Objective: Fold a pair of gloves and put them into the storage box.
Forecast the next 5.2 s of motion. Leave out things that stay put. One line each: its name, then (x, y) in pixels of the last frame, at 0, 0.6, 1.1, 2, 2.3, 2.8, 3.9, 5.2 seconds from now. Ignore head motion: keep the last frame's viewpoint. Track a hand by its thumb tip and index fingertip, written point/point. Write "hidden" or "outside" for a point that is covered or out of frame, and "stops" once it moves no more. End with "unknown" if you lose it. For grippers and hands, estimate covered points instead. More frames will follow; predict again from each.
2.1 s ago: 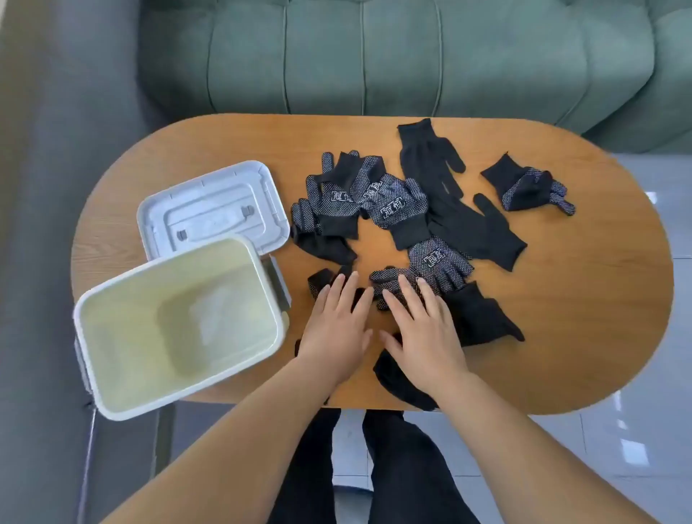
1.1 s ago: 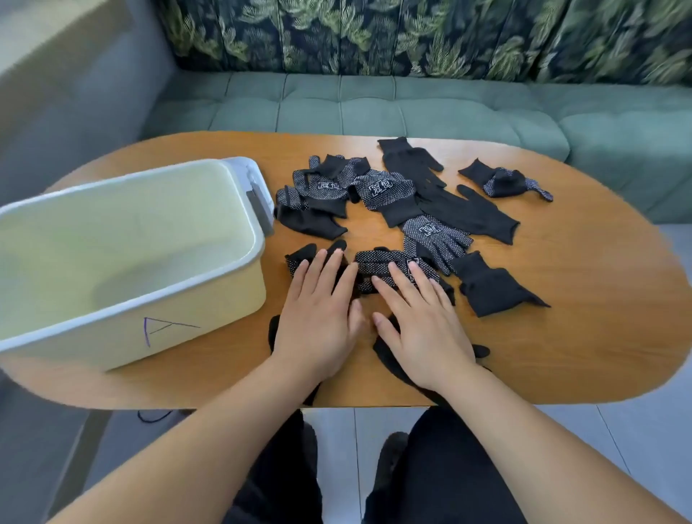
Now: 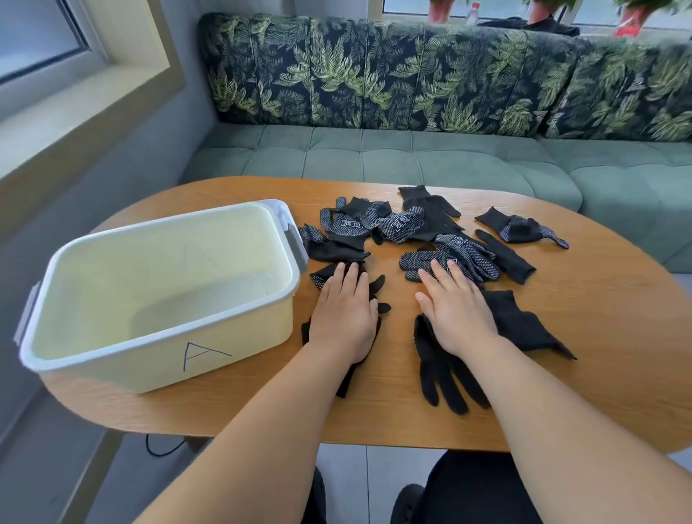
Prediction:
black dotted work glove: (344, 340) (348, 352) (339, 369) (344, 369) (341, 362) (341, 355) (469, 305) (471, 305)
black dotted work glove: (443, 362) (435, 374) (441, 374) (409, 339) (411, 338) (411, 337) (410, 339) (366, 353)
black dotted work glove: (341, 281) (341, 281) (341, 281) (341, 281) (341, 281) (341, 281) (349, 270) (350, 257)
black dotted work glove: (435, 266) (448, 285) stops
crumpled black work glove: (521, 325) (521, 325) (521, 325) (521, 325) (521, 325) (521, 325) (526, 297) hidden
left hand: (373, 294)/(362, 266) (351, 350)/(337, 310) (359, 426)/(351, 387) (362, 418)/(338, 386) (338, 389)/(329, 392) (341, 367)/(338, 366) (371, 303)/(365, 276) (381, 369)/(378, 327)
right hand: (421, 290)/(424, 266) (427, 354)/(426, 322) (445, 332)/(447, 320) (417, 391)/(407, 370) (417, 391)/(409, 368) (410, 395)/(408, 368) (489, 300)/(478, 297) (481, 258)/(483, 249)

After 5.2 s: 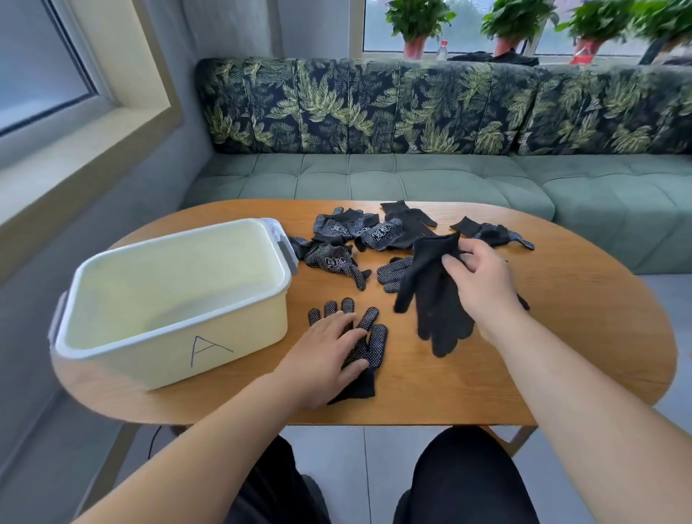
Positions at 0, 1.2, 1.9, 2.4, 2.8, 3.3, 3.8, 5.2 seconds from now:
black dotted work glove: (438, 294) (409, 331) (409, 341) (411, 338) (410, 336) (410, 329) stops
black dotted work glove: (355, 348) (329, 335) (331, 340) (330, 338) (327, 345) (386, 357) (457, 349) (379, 332)
left hand: (366, 358)/(363, 323) (366, 345)/(350, 308) (363, 360)/(350, 320) (362, 372)/(360, 348) (352, 398)/(339, 388) (389, 337)/(389, 344) (394, 381)/(387, 344) (370, 382)/(356, 344)
right hand: (446, 255)/(447, 247) (373, 332)/(388, 303) (397, 344)/(397, 319) (400, 359)/(394, 355) (401, 363)/(394, 361) (384, 383)/(397, 326) (498, 320)/(483, 319) (386, 358)/(376, 347)

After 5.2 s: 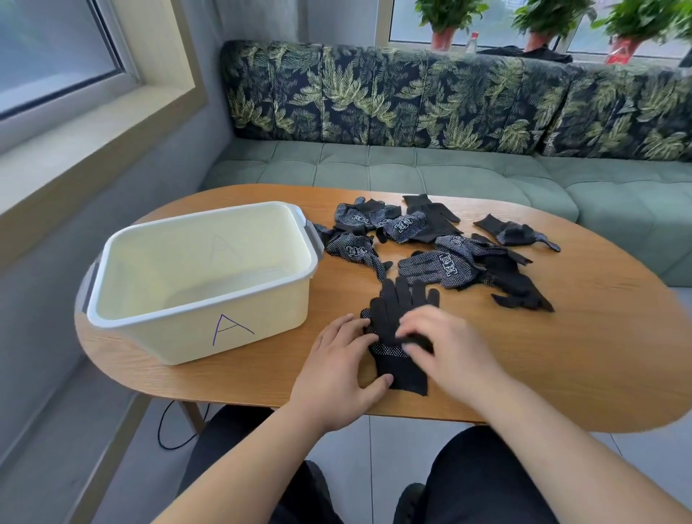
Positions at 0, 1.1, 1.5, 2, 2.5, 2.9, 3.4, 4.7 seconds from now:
black dotted work glove: (398, 354) (398, 354) hidden hidden hidden hidden hidden (399, 335)
black dotted work glove: (400, 324) (401, 331) (400, 329) (396, 331) (395, 332) (394, 338) (400, 338) (397, 330)
left hand: (391, 373)/(377, 334) (390, 382)/(379, 331) (386, 366)/(379, 342) (375, 358)/(370, 337) (375, 351)/(367, 315) (378, 349)/(366, 312) (396, 382)/(391, 347) (378, 368)/(380, 357)
right hand: (407, 350)/(398, 338) (409, 379)/(400, 363) (401, 345)/(394, 333) (374, 322)/(384, 293) (366, 318)/(381, 284) (385, 342)/(393, 301) (410, 358)/(413, 325) (412, 375)/(414, 360)

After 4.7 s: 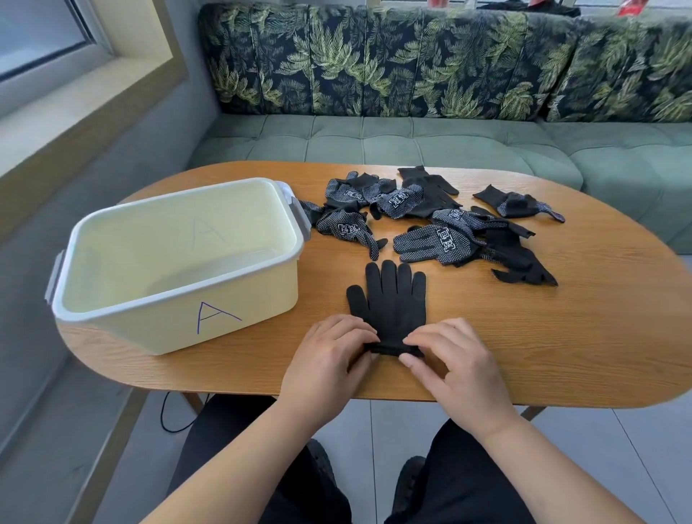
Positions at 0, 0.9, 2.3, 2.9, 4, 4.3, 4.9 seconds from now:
black dotted work glove: (391, 311) (393, 321) (393, 328) (396, 326) (393, 326) (392, 323) (393, 319)
left hand: (373, 351)/(375, 340) (371, 342)/(371, 332) (367, 339)/(369, 315) (377, 346)/(380, 329) (365, 333)/(369, 312) (371, 331)/(361, 297) (389, 358)/(379, 311)
right hand: (408, 357)/(410, 341) (412, 349)/(414, 336) (417, 343)/(416, 315) (424, 339)/(414, 325) (424, 331)/(420, 305) (427, 327)/(418, 305) (409, 343)/(407, 307)

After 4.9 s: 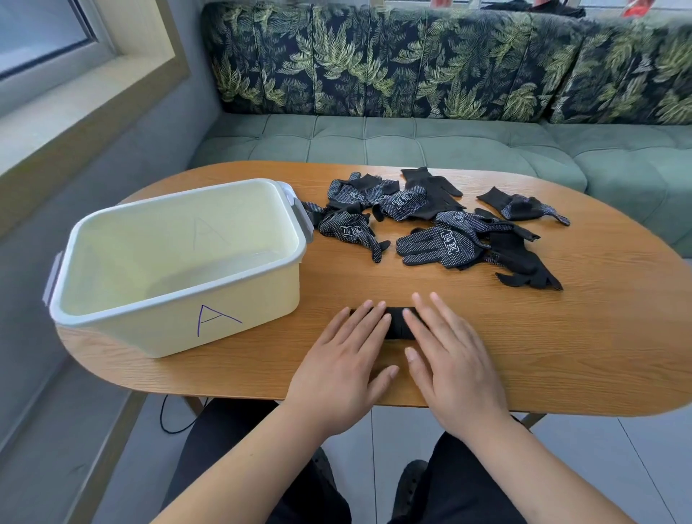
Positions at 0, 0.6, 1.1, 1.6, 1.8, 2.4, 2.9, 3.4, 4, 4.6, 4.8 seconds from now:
black dotted work glove: (396, 323) (393, 321) (394, 326) (397, 322) (399, 318) (372, 233) (223, 214) (205, 259) (159, 300) (154, 309) (155, 304)
black dotted work glove: (396, 323) (393, 321) (394, 326) (397, 322) (399, 318) (372, 233) (223, 214) (205, 259) (159, 300) (154, 309) (155, 304)
left hand: (392, 362)/(382, 314) (391, 360)/(380, 310) (355, 330)/(350, 335) (393, 308)/(379, 303) (401, 313)/(376, 301) (356, 221)/(341, 210) (190, 201)/(197, 208) (78, 224)/(111, 219) (73, 238)/(107, 229) (82, 237)/(111, 230) (73, 248)/(112, 225)
right hand: (412, 347)/(410, 311) (409, 354)/(405, 318) (423, 338)/(419, 330) (426, 331)/(410, 316) (430, 329)/(413, 314) (384, 222)/(380, 197) (228, 201)/(224, 190) (206, 249)/(198, 240) (171, 303)/(178, 295) (162, 301)/(173, 308) (166, 296)/(175, 302)

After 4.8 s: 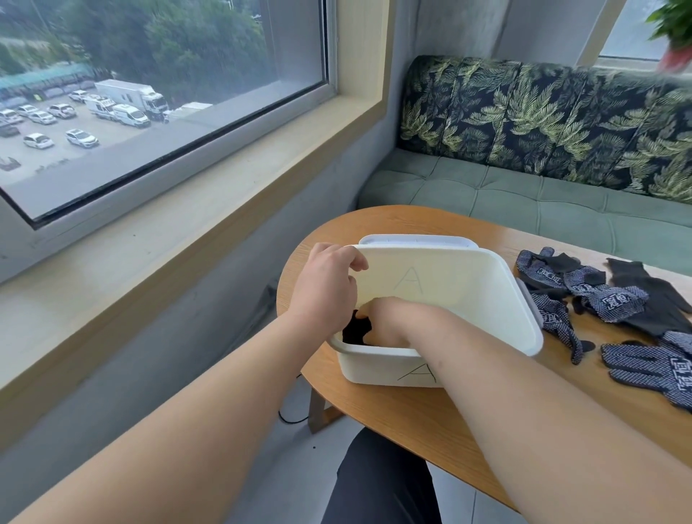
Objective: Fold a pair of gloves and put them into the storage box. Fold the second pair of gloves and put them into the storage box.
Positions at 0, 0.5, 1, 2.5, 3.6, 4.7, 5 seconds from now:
black dotted work glove: (556, 321) (556, 321) hidden (557, 339) (642, 380) (639, 383) (616, 344)
black dotted work glove: (655, 370) (655, 370) hidden (636, 384) (643, 409) (631, 403) (614, 398)
left hand: (333, 275)/(360, 262) (318, 277)/(355, 262) (435, 275)/(470, 262) (599, 374)/(567, 334) (656, 378)/(639, 378) (602, 368)/(634, 355) (613, 290)/(618, 292)
right hand: (373, 330)/(372, 335) (409, 295)/(400, 288) (540, 283)/(521, 278) (622, 413)/(632, 385) (646, 432)/(644, 419) (641, 437)/(635, 426) (633, 428)/(624, 428)

